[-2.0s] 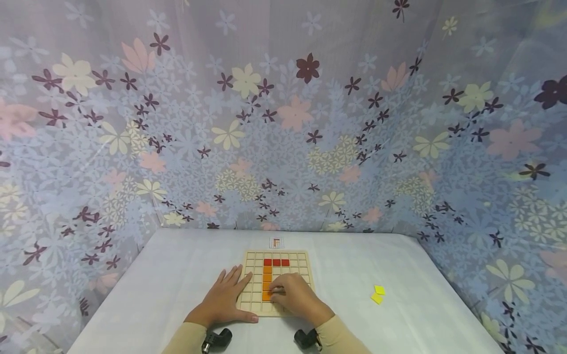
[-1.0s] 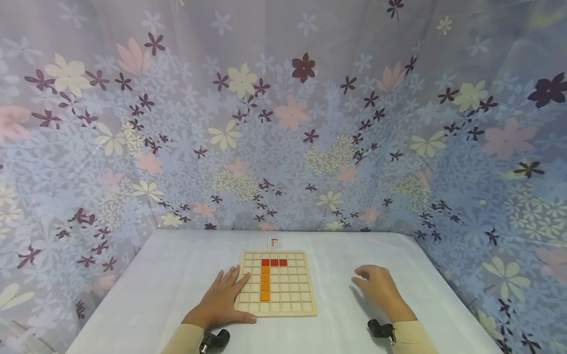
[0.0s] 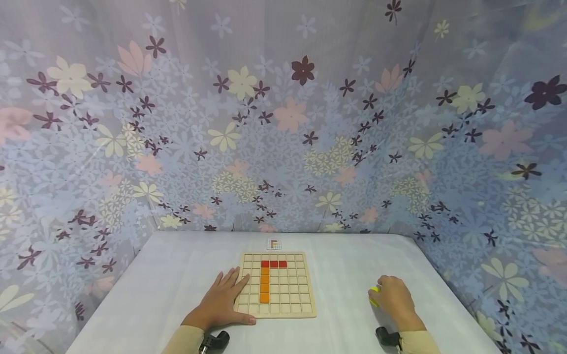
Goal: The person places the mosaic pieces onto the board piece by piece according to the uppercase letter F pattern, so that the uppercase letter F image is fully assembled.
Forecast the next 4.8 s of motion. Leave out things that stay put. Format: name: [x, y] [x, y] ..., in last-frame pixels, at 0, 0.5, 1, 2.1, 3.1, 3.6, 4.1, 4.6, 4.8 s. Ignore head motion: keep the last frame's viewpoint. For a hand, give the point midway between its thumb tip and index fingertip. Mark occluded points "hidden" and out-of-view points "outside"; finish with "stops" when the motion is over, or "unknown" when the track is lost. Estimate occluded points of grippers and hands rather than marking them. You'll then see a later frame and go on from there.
yellow square mosaic tile: [376, 289] [375, 291] [368, 290] [308, 281] [273, 278] stops
right hand: [381, 287] [384, 292] [376, 291] [316, 278] [281, 275] [280, 278] [298, 273] [363, 278] [389, 281]

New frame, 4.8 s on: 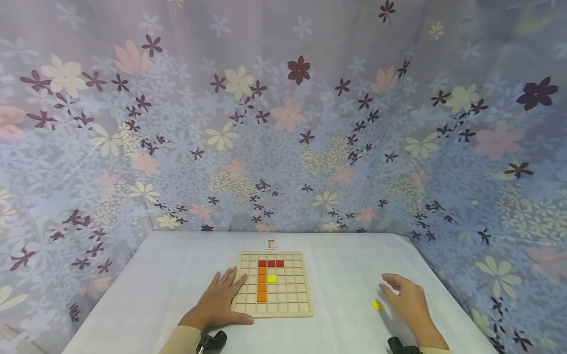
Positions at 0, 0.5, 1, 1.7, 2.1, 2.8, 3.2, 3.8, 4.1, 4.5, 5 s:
yellow square mosaic tile: [376, 305] [376, 305] [376, 304] [374, 301] [365, 293] [332, 277] [303, 279] [283, 279] stops
right hand: [385, 280] [385, 299] [381, 304] [381, 299] [372, 292] [339, 276] [310, 276] [290, 275] [288, 276] [290, 274] [315, 272]

